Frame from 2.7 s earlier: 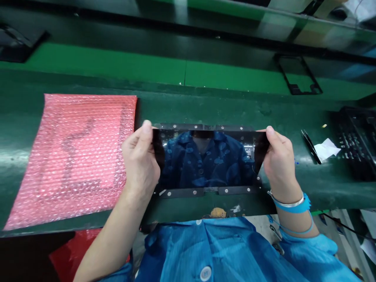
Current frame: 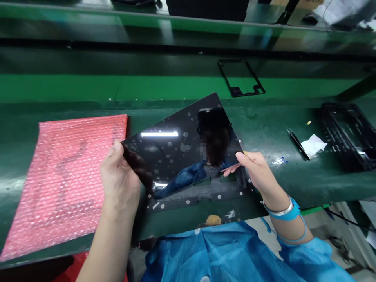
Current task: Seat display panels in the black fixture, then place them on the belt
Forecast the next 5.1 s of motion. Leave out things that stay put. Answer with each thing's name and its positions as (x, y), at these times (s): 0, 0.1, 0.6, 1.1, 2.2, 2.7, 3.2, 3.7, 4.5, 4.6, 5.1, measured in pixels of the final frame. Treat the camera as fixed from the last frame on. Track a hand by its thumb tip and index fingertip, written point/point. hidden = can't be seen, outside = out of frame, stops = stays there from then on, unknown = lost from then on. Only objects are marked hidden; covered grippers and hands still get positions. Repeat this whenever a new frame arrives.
glossy black display panel: (183, 146) (182, 149) (189, 154) (194, 125) (88, 87) stops
black display panel with silver back and ribbon cable: hidden hidden hidden hidden hidden hidden (81, 177) (81, 177) (63, 179) (33, 179) (153, 180)
thin black plastic bezel frame: (241, 78) (241, 78) (241, 78) (241, 78) (206, 76) (194, 137) (199, 175) stops
pink bubble wrap sheet: (69, 182) (69, 182) (69, 182) (69, 182) (69, 182) (66, 198) outside (84, 268) stops
left hand: (122, 139)/(127, 145) (123, 141)/(129, 141) (130, 140)/(139, 138) (168, 152)/(166, 149) (118, 152)/(137, 150) (68, 186)/(70, 189) outside (4, 236)/outside (5, 184)/outside outside (113, 199)/(116, 166)
right hand: (234, 152)/(233, 171) (235, 152)/(230, 169) (238, 148)/(228, 165) (238, 133)/(233, 142) (193, 91)/(200, 87) (231, 157)/(216, 145) (241, 188)/(220, 182) (234, 194)/(218, 183) (230, 194)/(219, 180) (223, 197)/(214, 179) (178, 213)/(149, 219)

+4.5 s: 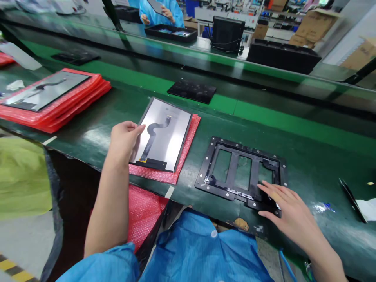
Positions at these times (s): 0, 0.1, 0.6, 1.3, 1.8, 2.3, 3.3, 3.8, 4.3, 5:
black display panel with silver back and ribbon cable: (161, 136) (156, 129) (224, 155) (256, 177) (255, 176) (255, 176) (245, 174) (242, 169) (242, 169) (257, 167)
left hand: (145, 126)/(137, 132) (138, 124)/(130, 130) (212, 151)/(210, 136) (217, 164)/(214, 144) (219, 169)/(216, 146) (219, 171)/(222, 154) (215, 171)/(220, 156) (273, 225)/(279, 203) (263, 185)/(270, 176) (252, 144)/(251, 139)
right hand: (264, 204)/(258, 187) (261, 200)/(259, 180) (238, 182)/(224, 174) (287, 166)/(289, 168) (280, 167)/(285, 166) (279, 166)/(285, 166) (288, 158)/(297, 175) (275, 157)/(289, 165) (280, 153)/(289, 164) (296, 147)/(293, 165)

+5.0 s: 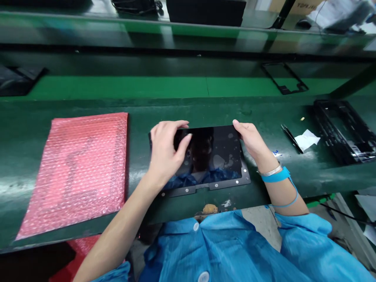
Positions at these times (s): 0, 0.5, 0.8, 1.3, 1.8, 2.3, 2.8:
black display panel with silver back and ribbon cable: (201, 157) (190, 149) (171, 129) (174, 132) (176, 114) (159, 77) (164, 67)
left hand: (186, 134)/(186, 127) (142, 126)/(145, 136) (112, 124)/(125, 132) (122, 124)/(132, 134) (168, 144)/(171, 138) (122, 128)/(134, 122) (127, 127)/(143, 130)
right hand: (232, 118)/(239, 136) (230, 121)/(229, 135) (223, 127)/(217, 148) (222, 129)/(221, 145) (232, 121)/(232, 129) (203, 79)/(209, 87) (234, 88)/(241, 84)

